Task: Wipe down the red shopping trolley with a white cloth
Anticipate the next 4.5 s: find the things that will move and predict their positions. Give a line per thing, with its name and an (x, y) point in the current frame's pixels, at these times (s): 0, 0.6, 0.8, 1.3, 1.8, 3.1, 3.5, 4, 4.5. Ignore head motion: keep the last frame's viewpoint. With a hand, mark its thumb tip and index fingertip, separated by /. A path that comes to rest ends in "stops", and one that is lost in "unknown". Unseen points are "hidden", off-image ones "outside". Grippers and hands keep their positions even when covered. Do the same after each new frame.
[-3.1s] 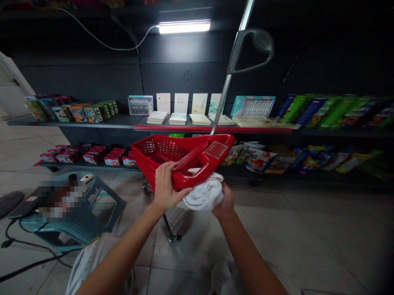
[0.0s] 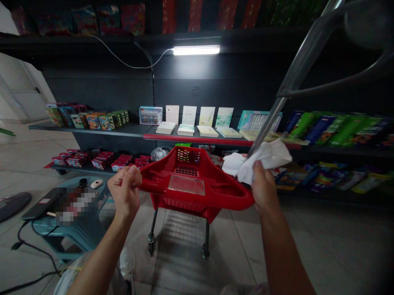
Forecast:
white cloth: (259, 161) (256, 164) (249, 170) (219, 179) (185, 174) (193, 174) (213, 162) (213, 167) (204, 172)
left hand: (134, 168)/(129, 188) (193, 196)/(195, 182) (180, 189)/(186, 181) (144, 173)/(154, 166) (170, 181)/(172, 177) (153, 168)/(153, 169) (152, 169)/(152, 169) (143, 164)/(144, 158) (180, 178)/(177, 164)
right hand: (255, 159)/(242, 156) (246, 166)/(241, 162) (239, 173)/(235, 166) (207, 187)/(203, 177) (181, 183)/(179, 177) (197, 173)/(194, 169) (229, 164)/(216, 162) (218, 168)/(213, 163) (202, 177)/(200, 166)

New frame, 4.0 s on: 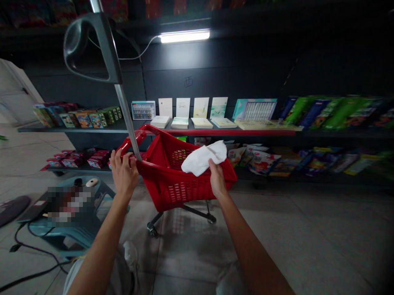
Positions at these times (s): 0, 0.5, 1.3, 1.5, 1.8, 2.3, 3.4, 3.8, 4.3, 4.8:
white cloth: (204, 158) (195, 164) (195, 183) (193, 186) (186, 173) (185, 175) (198, 180) (190, 169) (186, 184) (184, 181)
left hand: (133, 160)/(134, 154) (171, 172)/(167, 158) (175, 183)/(173, 182) (173, 187)/(174, 182) (173, 167)/(171, 171) (169, 161)/(159, 149) (152, 175)/(157, 163) (165, 172)/(166, 160) (180, 169)/(181, 171) (182, 169)/(180, 170)
right hand: (209, 159)/(205, 154) (193, 169)/(192, 159) (206, 168)/(205, 171) (206, 180)/(206, 179) (204, 173)/(214, 183) (203, 176)/(206, 175) (195, 188)/(190, 174) (197, 170)/(192, 168) (198, 166)/(194, 167) (198, 168)/(201, 161)

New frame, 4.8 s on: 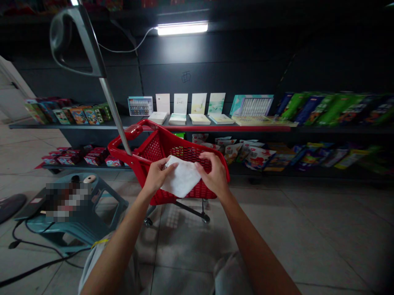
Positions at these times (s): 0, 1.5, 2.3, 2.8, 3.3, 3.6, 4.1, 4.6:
red shopping trolley: (174, 166) (179, 166) (181, 166) (181, 166) (181, 164) (179, 165) (181, 159) (178, 163)
white cloth: (181, 176) (217, 168) (211, 167) (225, 165) (236, 173) (230, 177) (180, 178) hidden
left hand: (179, 164)/(177, 166) (162, 163)/(162, 156) (157, 167)/(159, 153) (148, 165)/(136, 147) (151, 164)/(140, 148) (150, 163)/(139, 147) (153, 164)/(142, 146) (144, 162)/(135, 146)
right hand: (194, 164)/(198, 157) (216, 171)/(211, 165) (213, 174)/(206, 163) (228, 173)/(231, 165) (228, 178)/(226, 178) (216, 179)/(215, 177) (169, 178)/(169, 179) unknown

